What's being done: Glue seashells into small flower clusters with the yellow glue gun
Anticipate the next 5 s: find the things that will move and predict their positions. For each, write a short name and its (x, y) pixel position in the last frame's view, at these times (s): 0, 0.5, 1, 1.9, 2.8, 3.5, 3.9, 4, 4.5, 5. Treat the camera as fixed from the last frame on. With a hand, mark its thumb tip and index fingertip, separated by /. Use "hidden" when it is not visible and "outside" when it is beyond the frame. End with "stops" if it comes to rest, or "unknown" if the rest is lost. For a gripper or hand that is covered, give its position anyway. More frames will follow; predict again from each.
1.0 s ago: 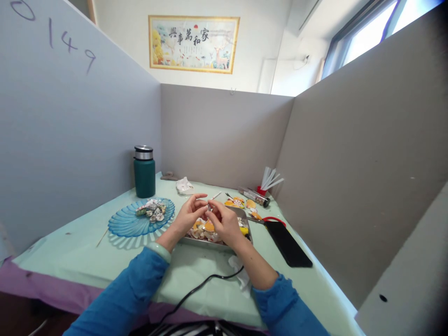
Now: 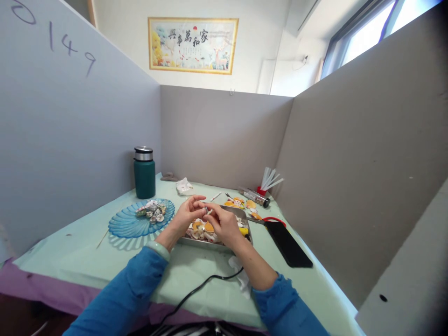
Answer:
yellow glue gun: (244, 230) (244, 230) (244, 230) (244, 230) (244, 230) (244, 230) (244, 230) (244, 230) (244, 230) (225, 228)
right hand: (207, 217)/(204, 206) (207, 216)/(205, 206) (207, 215)/(206, 204) (211, 214)/(207, 205) (211, 213)/(206, 205) (212, 212)/(208, 208) (212, 212)/(208, 206) (213, 212)/(207, 205) (212, 211)/(205, 204) (223, 218)/(225, 217)

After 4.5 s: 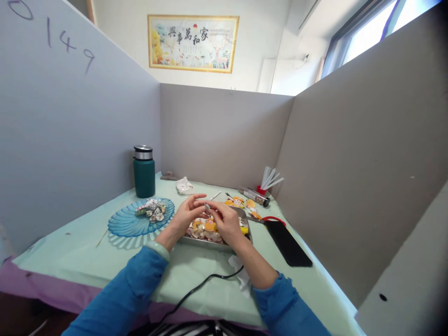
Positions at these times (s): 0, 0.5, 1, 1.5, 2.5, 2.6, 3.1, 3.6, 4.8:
yellow glue gun: (244, 229) (225, 227) (224, 221) (231, 199) (223, 206) stops
small seashell flower cluster: (207, 207) (204, 205) (203, 202) (203, 202) (199, 199) stops
left hand: (207, 208)/(205, 197) (204, 205)/(203, 196) (202, 203)/(199, 196) (202, 203)/(199, 195) (199, 200)/(195, 193) stops
right hand: (212, 211)/(205, 203) (222, 217)/(224, 216) (230, 225)/(229, 222) (226, 209)/(222, 207) (217, 216)/(215, 215) stops

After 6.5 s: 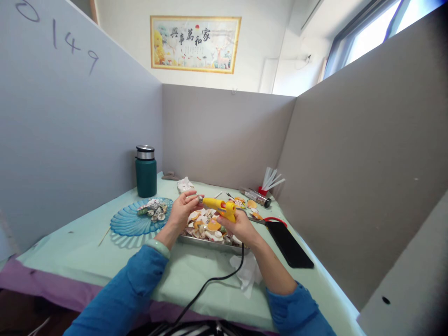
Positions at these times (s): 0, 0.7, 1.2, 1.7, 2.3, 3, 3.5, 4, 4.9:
yellow glue gun: (223, 207) (223, 208) (223, 207) (220, 219) (216, 224) stops
small seashell flower cluster: (200, 199) (200, 199) (200, 199) (201, 199) (211, 211) (213, 213) stops
left hand: (199, 199)/(195, 193) (199, 199)/(195, 193) (201, 200)/(196, 193) (200, 199)/(196, 194) (210, 211)/(210, 203) (213, 213)/(213, 205) (213, 213)/(213, 205) (214, 214)/(213, 205) (215, 215)/(212, 198)

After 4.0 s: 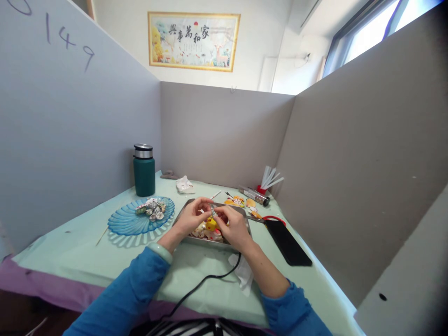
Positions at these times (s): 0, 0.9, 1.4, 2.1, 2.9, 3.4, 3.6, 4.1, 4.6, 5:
right hand: (216, 217)/(213, 213) (217, 212)/(215, 210) (217, 212)/(215, 211) (217, 213)/(215, 212) (217, 214)/(215, 213) (218, 213)/(216, 212) (217, 213)/(216, 212) (217, 214)/(214, 214) (217, 212)/(217, 217) (219, 212)/(221, 205)

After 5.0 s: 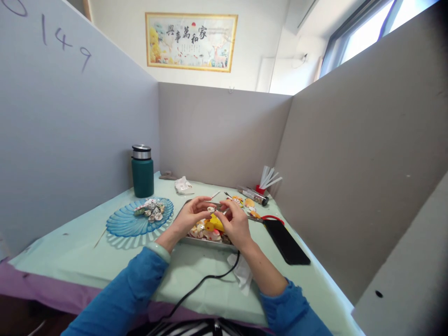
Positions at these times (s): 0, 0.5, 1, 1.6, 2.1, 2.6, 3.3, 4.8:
small seashell flower cluster: (211, 210) (211, 211) (212, 211) (211, 208) (159, 204) (160, 204) hidden hidden
left hand: (212, 213)/(211, 201) (214, 214)/(211, 201) (213, 214)/(211, 202) (211, 210)/(209, 199) (157, 206)/(157, 199) (157, 205)/(158, 200) (201, 196)/(204, 193) (225, 187)/(228, 186)
right hand: (218, 212)/(219, 205) (215, 214)/(213, 209) (214, 214)/(213, 211) (217, 212)/(216, 207) (218, 210)/(216, 208) (218, 211)/(216, 211) (222, 215)/(221, 218) (220, 231)/(220, 221)

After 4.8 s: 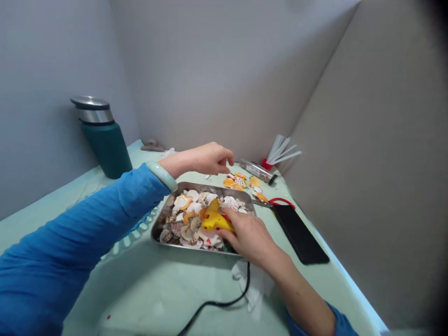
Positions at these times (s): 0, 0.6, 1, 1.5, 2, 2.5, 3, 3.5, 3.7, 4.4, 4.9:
yellow glue gun: (216, 219) (239, 199) (249, 197) (244, 202) (234, 195) (237, 189) (233, 192) (233, 195) (233, 196) stops
left hand: (229, 170)/(233, 166) (196, 206)/(202, 201) (200, 193)/(204, 192) (191, 205)/(201, 200) (192, 208)/(200, 199) (205, 213)/(205, 198) (199, 205)/(200, 198) (187, 214)/(200, 205) (181, 216)/(198, 205) (193, 210)/(200, 200) (195, 211)/(196, 206)
right hand: (221, 229)/(221, 213) (238, 210)/(236, 202) (237, 207)/(238, 208) (235, 215)/(238, 217) (225, 205)/(229, 208) (223, 203)/(223, 194) (218, 207)/(222, 204) (219, 209)/(222, 204) (218, 209)/(220, 205) stops

